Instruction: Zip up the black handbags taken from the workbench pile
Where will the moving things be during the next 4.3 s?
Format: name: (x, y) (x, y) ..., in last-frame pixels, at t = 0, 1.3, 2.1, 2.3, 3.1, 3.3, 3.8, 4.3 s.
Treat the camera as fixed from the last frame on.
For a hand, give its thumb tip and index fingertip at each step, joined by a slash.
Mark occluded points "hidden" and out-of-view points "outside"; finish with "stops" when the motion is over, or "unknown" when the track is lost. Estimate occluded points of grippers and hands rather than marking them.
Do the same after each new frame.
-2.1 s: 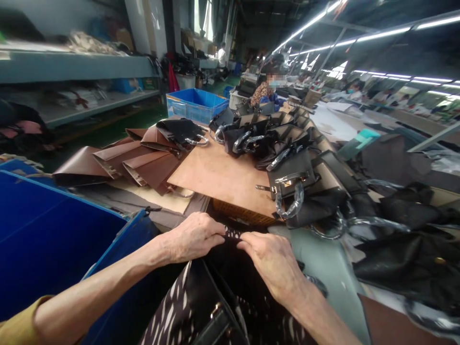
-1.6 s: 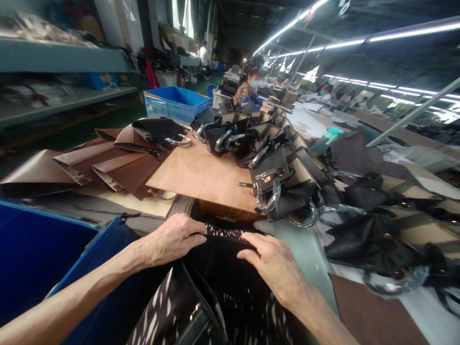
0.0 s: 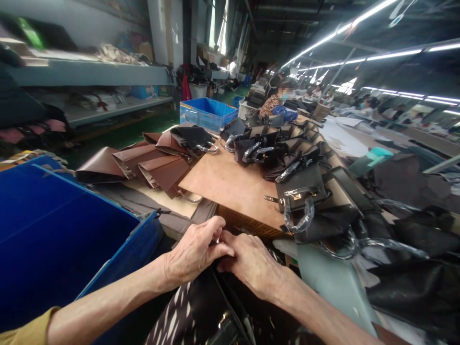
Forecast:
black handbag with plastic-wrapped handles: (234, 302) (250, 310) (248, 308) (247, 305) (248, 300) (250, 301) stops
left hand: (234, 246)/(222, 238) (209, 289)/(221, 273) (214, 266)/(220, 262) (215, 265)/(223, 268) (216, 258)/(227, 258) (227, 264)/(231, 264) (249, 261)/(248, 261) (250, 254)/(247, 260)
right hand: (222, 263)/(220, 247) (282, 280)/(289, 290) (275, 274)/(274, 275) (273, 273)/(282, 280) (275, 276)/(291, 277) (275, 276)/(292, 278) (273, 276)/(282, 278) (270, 270)/(281, 274)

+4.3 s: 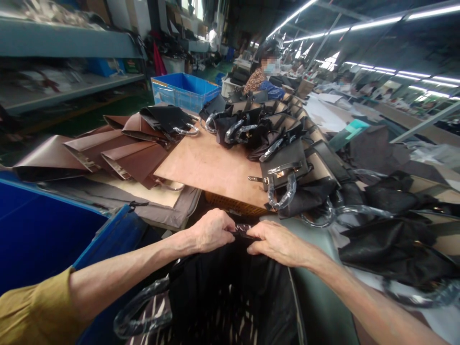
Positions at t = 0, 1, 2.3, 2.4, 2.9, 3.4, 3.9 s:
black handbag with plastic-wrapped handles: (234, 286) (237, 291) (219, 306) (218, 308) (211, 310) (207, 313) (204, 314)
left hand: (231, 238)/(229, 244) (221, 237)/(223, 248) (198, 273)/(190, 285) (197, 273)/(188, 289) (191, 268)/(181, 287) (193, 274)/(185, 282) (170, 285)/(171, 304)
right hand: (251, 251)/(262, 253) (232, 235)/(236, 242) (220, 250)/(216, 242) (214, 254)/(210, 243) (205, 252)/(207, 258) (204, 248)/(208, 252) (203, 254)/(205, 256)

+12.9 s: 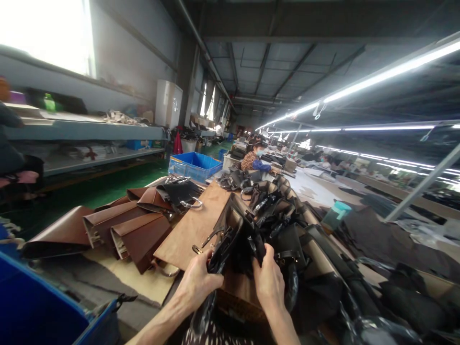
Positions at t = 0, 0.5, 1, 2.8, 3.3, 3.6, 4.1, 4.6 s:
black handbag with gold clasp and wrapped handles: (224, 247) (212, 266) (219, 269) (225, 286) (225, 289) outside outside outside
left hand: (220, 280)/(222, 269) (216, 285)/(215, 271) (211, 272)/(202, 290) unknown
right hand: (263, 261)/(265, 249) (252, 283)/(253, 261) (207, 341)/(204, 319) (250, 326)/(252, 311) (253, 310)/(250, 288) outside outside unknown

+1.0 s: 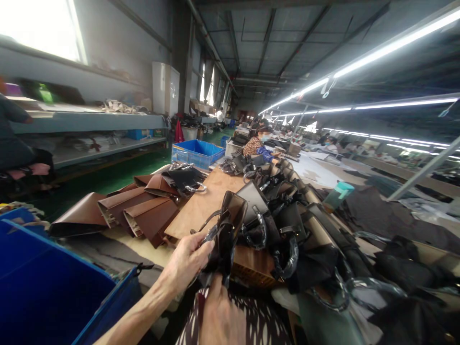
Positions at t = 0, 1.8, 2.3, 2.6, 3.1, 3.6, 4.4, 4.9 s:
black handbag with gold clasp and wrapped handles: (224, 240) (229, 253) (230, 256) (245, 337) outside outside outside outside
right hand: (216, 294)/(212, 279) (252, 282)/(254, 272) (255, 271)/(253, 254) (304, 337)/outside outside unknown

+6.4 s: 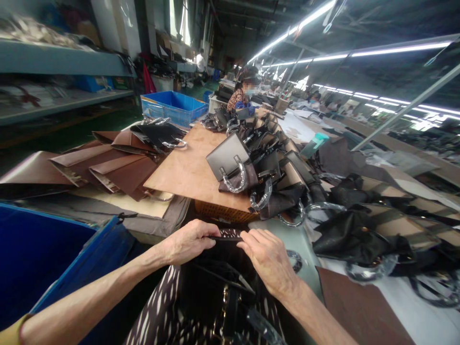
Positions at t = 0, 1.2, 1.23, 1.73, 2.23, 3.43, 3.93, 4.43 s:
black handbag with gold clasp and wrapped handles: (219, 280) (222, 280) (221, 279) (227, 279) (224, 280) (217, 242) (224, 248) (247, 244)
left hand: (212, 244)/(220, 249) (210, 244)/(215, 249) (209, 243)/(214, 248) (212, 243)/(215, 250) (210, 244)/(214, 251) (218, 244)/(212, 228) unknown
right hand: (242, 242)/(241, 241) (242, 241)/(247, 249) (248, 239)/(251, 248) (269, 247)/(263, 240) (268, 244)/(268, 255) unknown

